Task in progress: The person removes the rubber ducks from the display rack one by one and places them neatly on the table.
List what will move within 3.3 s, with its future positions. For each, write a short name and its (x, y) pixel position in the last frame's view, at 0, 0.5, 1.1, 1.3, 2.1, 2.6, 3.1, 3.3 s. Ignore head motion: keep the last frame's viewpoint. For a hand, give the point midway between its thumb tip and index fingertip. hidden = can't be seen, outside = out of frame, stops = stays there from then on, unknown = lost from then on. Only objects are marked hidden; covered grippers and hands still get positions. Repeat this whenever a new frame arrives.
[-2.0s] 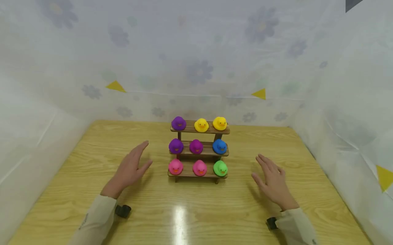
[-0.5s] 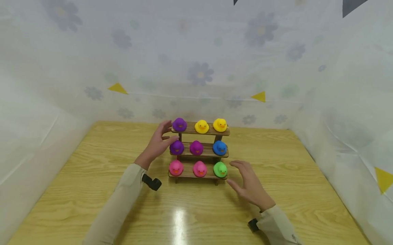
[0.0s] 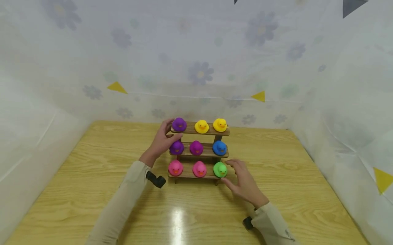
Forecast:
green rubber duck: (220, 169) (220, 169) (220, 170) (220, 170) (223, 168) (237, 161) (242, 150) hidden
right hand: (225, 171) (223, 170) (223, 170) (222, 170) (225, 169) (239, 163) (243, 151) unknown

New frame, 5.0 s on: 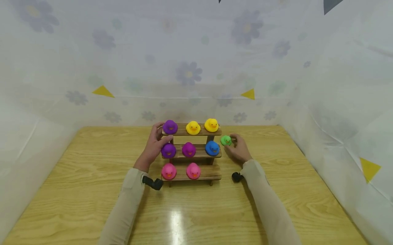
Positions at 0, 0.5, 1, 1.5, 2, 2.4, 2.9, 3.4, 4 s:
right hand: (230, 141) (235, 140) (234, 147) (218, 162) (206, 171) (203, 171) (198, 172) stops

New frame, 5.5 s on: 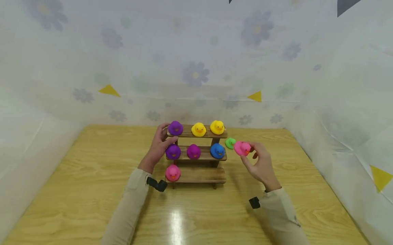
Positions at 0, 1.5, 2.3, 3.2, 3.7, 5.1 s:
right hand: (245, 150) (244, 144) (248, 147) (234, 148) (212, 160) (175, 174)

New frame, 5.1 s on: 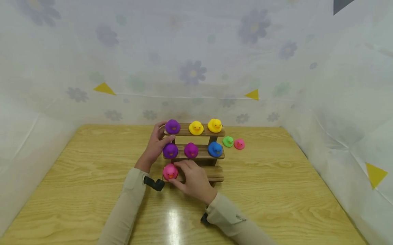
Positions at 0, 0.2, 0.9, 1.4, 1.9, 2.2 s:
pink rubber duck: (170, 172) (171, 172) (174, 171) (184, 165) (210, 145) (226, 136)
right hand: (173, 173) (172, 174) (176, 173) (186, 165) (213, 146) (230, 138)

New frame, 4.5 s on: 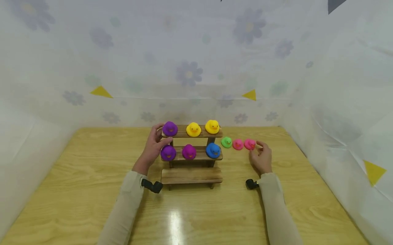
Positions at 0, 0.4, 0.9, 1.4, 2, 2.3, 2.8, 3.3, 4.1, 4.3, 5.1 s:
blue rubber duck: (213, 150) (213, 150) (213, 150) (213, 150) (213, 150) (213, 150) (214, 150) (224, 144) (230, 148) (229, 150) (228, 154)
right hand: (255, 146) (256, 143) (242, 138) (223, 144) (214, 150) (214, 151) (215, 151) (224, 146) (230, 150) (230, 152) (229, 155)

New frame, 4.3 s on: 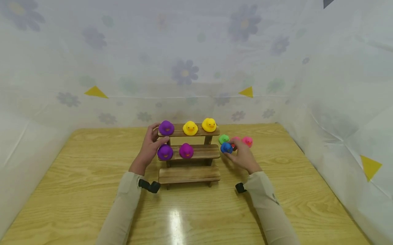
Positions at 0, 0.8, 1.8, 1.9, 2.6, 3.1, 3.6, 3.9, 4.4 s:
right hand: (228, 150) (227, 153) (224, 143) (223, 144) (209, 147) (193, 152) (187, 152) stops

